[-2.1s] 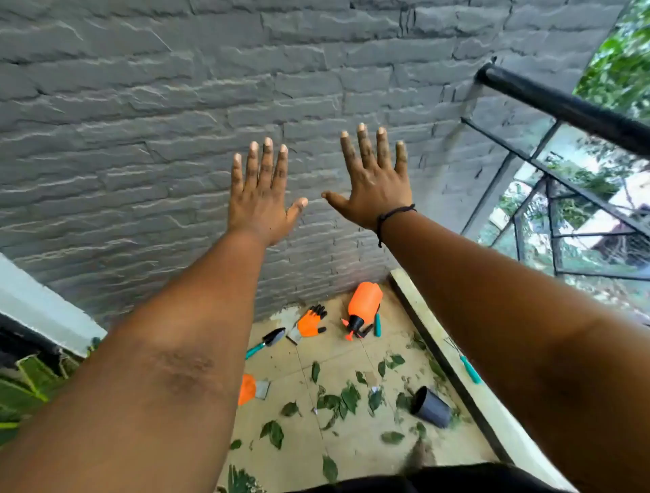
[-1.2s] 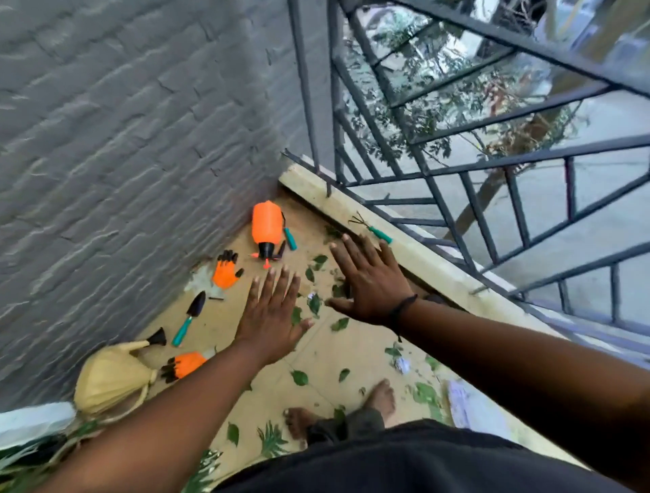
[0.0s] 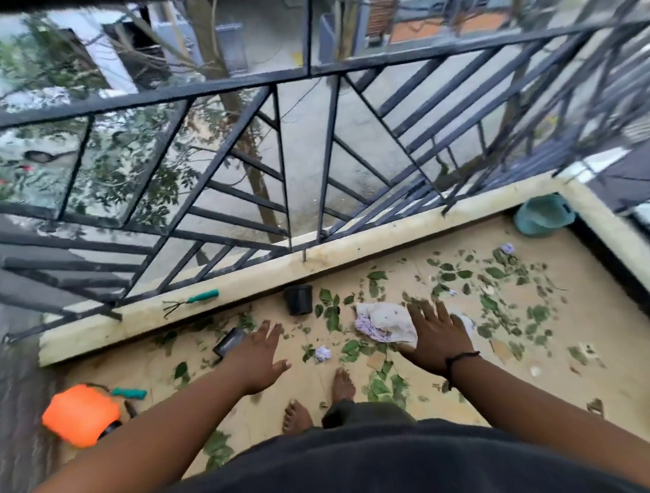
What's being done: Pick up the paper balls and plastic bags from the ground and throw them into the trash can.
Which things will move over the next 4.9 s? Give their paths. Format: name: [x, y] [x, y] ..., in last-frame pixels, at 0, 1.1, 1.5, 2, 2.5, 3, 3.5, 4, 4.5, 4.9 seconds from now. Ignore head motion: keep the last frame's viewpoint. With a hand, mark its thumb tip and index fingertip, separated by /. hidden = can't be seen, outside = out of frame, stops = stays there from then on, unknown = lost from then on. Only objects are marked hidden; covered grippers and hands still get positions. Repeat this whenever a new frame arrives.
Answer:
large white plastic bag with purple print: [386, 322] [386, 322] [386, 322] [386, 322] [391, 320] [382, 321] [382, 342] [398, 323] [462, 294] [540, 325]
crumpled paper ball: [322, 354] [322, 354] [322, 354] [322, 354] [322, 354] [332, 363] hidden hidden hidden [525, 309]
left hand: [291, 359]/[278, 319] [349, 361]/[334, 338] [367, 361]/[347, 347] [343, 358]/[325, 345] [331, 358]/[322, 343] [334, 363]/[324, 354] [359, 344]/[367, 347] [407, 306]/[389, 308] [472, 286]/[460, 274] [558, 324]/[539, 309]
right hand: [395, 341]/[410, 298] [428, 369]/[432, 342] [426, 357]/[426, 334] [393, 338]/[394, 315] [372, 334]/[373, 308] [391, 324]/[387, 316] [387, 335]/[379, 333] [393, 327]/[391, 321] [466, 270]/[442, 271] [546, 306]/[537, 311]

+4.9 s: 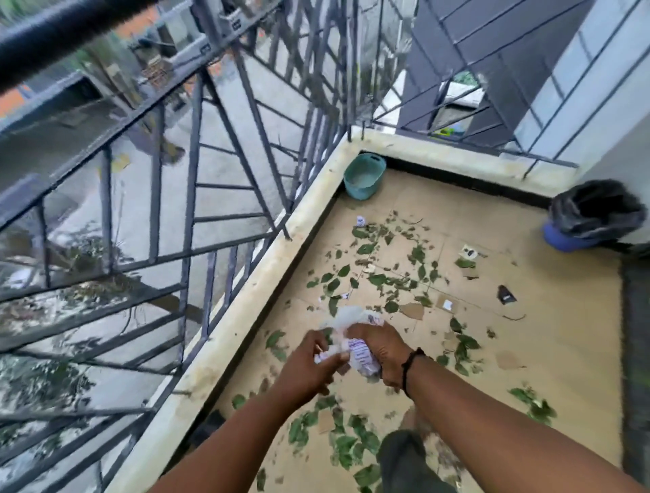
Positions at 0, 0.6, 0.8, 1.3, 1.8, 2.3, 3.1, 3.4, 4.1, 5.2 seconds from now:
large white plastic bag with purple print: [357, 344] [530, 274] [553, 264] [604, 187] outside outside [624, 196] [617, 196] hidden hidden
crumpled paper ball: [323, 356] hidden hidden hidden [583, 139] [611, 148] [613, 196] [605, 196] hidden hidden
left hand: [349, 355]/[326, 354] [461, 272]/[469, 256] [481, 244]/[492, 229] [548, 163]/[563, 152] [596, 137]/[590, 140] [623, 149]/[613, 147] [618, 189]/[607, 193] [583, 210]/[565, 214] [448, 303]/[433, 306] [413, 399]/[400, 407]
right hand: [339, 334]/[348, 331] [536, 275]/[537, 259] [564, 266]/[564, 249] [613, 186]/[623, 177] outside outside [633, 200]/[629, 219] [604, 209]/[610, 218] [477, 282]/[472, 272] [382, 339]/[356, 328]

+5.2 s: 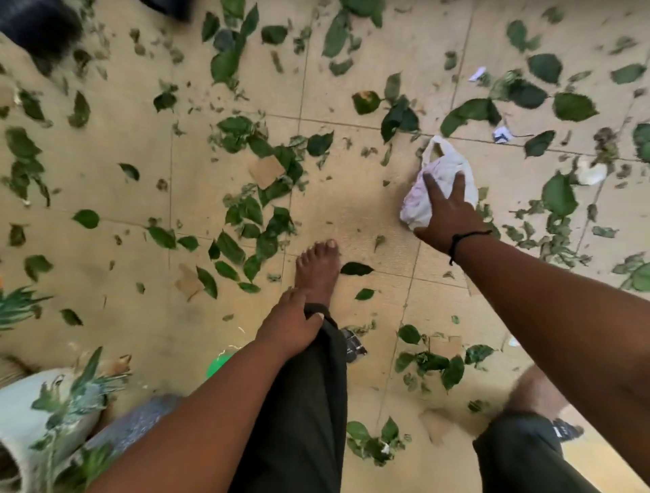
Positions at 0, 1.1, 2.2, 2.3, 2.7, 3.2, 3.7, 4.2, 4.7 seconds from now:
small white plastic bag with purple print: [435, 188] [452, 361] [345, 328] [345, 322] [347, 311] [418, 335] [544, 375] outside outside
green plastic bag: [218, 365] [218, 365] [218, 365] [220, 367] [225, 375] [252, 322] [465, 308] [601, 405] outside
left hand: [320, 312]/[307, 288] [410, 326]/[436, 318] [258, 374]/[230, 365] unknown
right hand: [416, 233]/[426, 175] [418, 391]/[397, 323] [295, 337]/[309, 332] [291, 330]/[307, 327] [291, 322]/[308, 317] [374, 330]/[391, 334] [570, 392]/[562, 391] outside outside

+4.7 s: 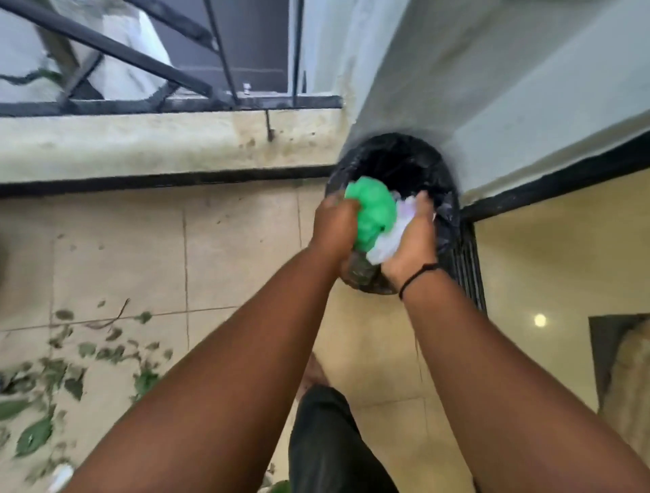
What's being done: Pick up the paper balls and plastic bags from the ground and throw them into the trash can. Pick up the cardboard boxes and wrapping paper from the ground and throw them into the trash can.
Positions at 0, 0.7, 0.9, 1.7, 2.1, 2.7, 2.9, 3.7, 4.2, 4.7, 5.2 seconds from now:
small white plastic bag with purple print: [394, 229] [409, 200] [409, 200] [409, 200] [409, 200] [409, 200] [409, 200] hidden hidden hidden hidden
left hand: [359, 205]/[362, 200] [266, 268]/[293, 268] [241, 366]/[254, 364] outside outside outside outside outside outside outside outside
right hand: [415, 189]/[381, 192] [366, 225]/[389, 216] [300, 273]/[313, 250] outside outside outside outside/[310, 486] outside [219, 491]/[228, 478] [229, 464]/[234, 434] [241, 456]/[240, 430]

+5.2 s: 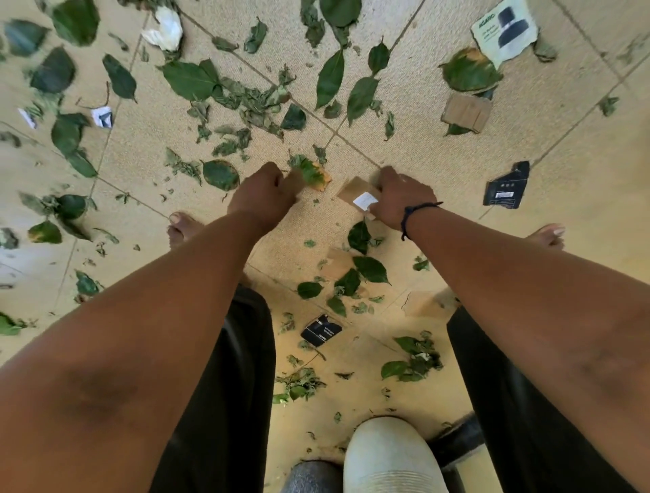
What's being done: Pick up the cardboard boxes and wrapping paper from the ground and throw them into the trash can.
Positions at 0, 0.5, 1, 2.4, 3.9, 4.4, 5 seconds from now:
torn brown cardboard piece: [292, 183] [387, 173] [421, 143] [444, 126] [407, 73] [375, 91] [367, 116]
cardboard piece with white label: [361, 196] [402, 185] [413, 181] [442, 143] [419, 77] [388, 96] [382, 119]
black packaging scrap: [507, 187] [507, 187] [502, 187] [457, 154] [424, 98] [392, 118] [387, 139]
small corrugated cardboard piece: [466, 112] [466, 112] [466, 112] [466, 112] [402, 125] [373, 142] [369, 160]
pale green printed packaging card: [505, 31] [505, 31] [505, 31] [505, 31] [505, 31] [500, 30] [493, 67]
left hand: [297, 182]/[281, 188] [408, 149]/[407, 171] [420, 170]/[421, 159] [460, 157]/[447, 143] [419, 109]/[403, 100] [385, 127]/[374, 116] [379, 145]/[364, 137]
right hand: [372, 202]/[383, 176] [394, 205]/[400, 205] [506, 195]/[524, 175] [454, 167]/[484, 141] [458, 87]/[474, 97] [518, 50]/[540, 21] [493, 77]/[526, 65]

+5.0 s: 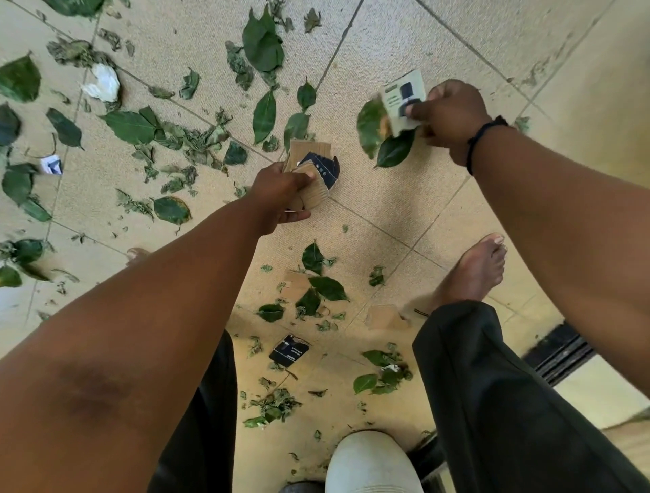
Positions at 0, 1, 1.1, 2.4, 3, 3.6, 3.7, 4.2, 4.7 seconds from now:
torn brown cardboard piece: [300, 149] [232, 197] [230, 201] [236, 220] [252, 278] [272, 297] [289, 303] [306, 287] [270, 299]
cardboard piece with white label: [316, 150] [248, 197] [246, 201] [254, 216] [270, 280] [286, 296] [302, 304] [318, 288] [283, 297]
black packaging scrap: [324, 168] [251, 210] [250, 213] [262, 227] [273, 294] [288, 305] [303, 313] [317, 297] [287, 304]
small corrugated cardboard piece: [312, 187] [229, 217] [229, 221] [236, 240] [243, 300] [262, 313] [280, 319] [295, 303] [259, 318]
pale green printed packaging card: [404, 101] [258, 239] [256, 241] [281, 243] [284, 311] [286, 314] [299, 319] [313, 305] [291, 345]
small brown cardboard piece: [295, 285] [295, 285] [295, 285] [276, 257] [284, 320] [293, 324] [303, 331] [313, 315] [290, 317]
left hand: [312, 176]/[302, 168] [248, 236]/[239, 217] [247, 239]/[239, 220] [255, 252]/[264, 249] [271, 316]/[271, 313] [287, 327]/[278, 321] [303, 333]/[292, 326] [318, 316]/[308, 307] [285, 325]/[283, 322]
right hand: [406, 109]/[430, 99] [323, 269]/[326, 266] [316, 287]/[308, 273] [272, 267]/[292, 244] [270, 318]/[301, 332] [372, 340]/[377, 330] [379, 329]/[384, 306] [392, 318]/[397, 301] [378, 321]/[374, 307]

